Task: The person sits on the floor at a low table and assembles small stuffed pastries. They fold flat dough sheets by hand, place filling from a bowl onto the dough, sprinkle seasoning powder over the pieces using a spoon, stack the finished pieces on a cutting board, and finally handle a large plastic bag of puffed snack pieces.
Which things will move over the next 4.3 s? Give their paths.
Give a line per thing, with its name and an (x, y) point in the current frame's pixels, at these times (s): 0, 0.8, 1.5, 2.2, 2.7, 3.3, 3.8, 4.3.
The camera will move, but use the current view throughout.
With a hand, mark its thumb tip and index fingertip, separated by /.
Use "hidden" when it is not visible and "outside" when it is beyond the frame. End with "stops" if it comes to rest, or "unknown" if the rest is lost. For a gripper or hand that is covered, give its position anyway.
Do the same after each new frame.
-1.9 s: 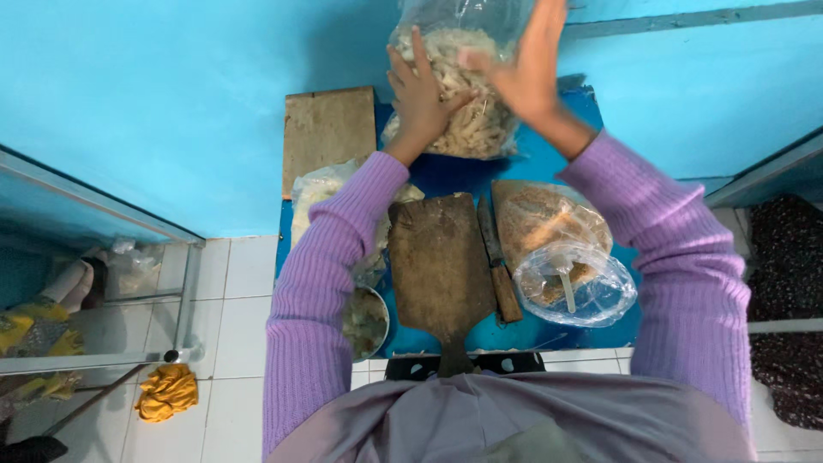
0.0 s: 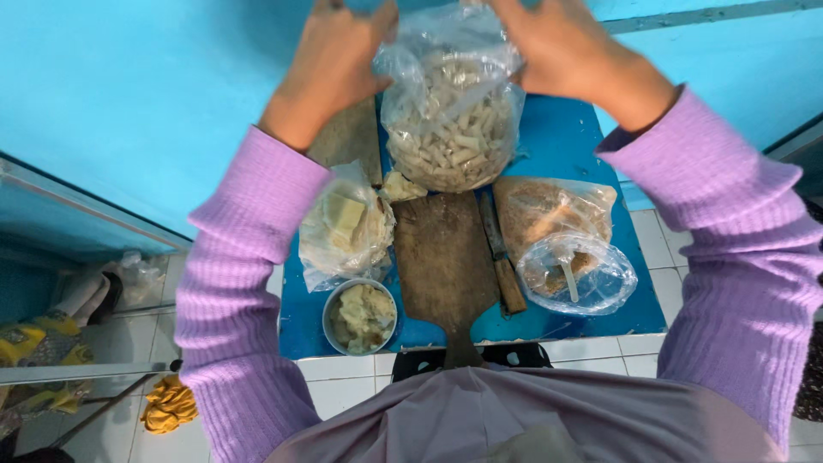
large clear plastic bag of puffed snack pieces: (451, 108) (449, 115) (452, 103) (446, 100) (448, 105) (453, 99) (457, 77) (463, 84)
left hand: (381, 74)/(379, 34) (406, 117)/(393, 101) (399, 8)/(401, 9) outside/(397, 14) (381, 5)/outside (418, 79)/(426, 66) (467, 160)/(484, 85) (467, 184)/(487, 126)
right hand: (518, 75)/(487, 12) (511, 118)/(496, 77) (518, 3)/outside outside (480, 9)/outside (491, 99)/(453, 29) unknown

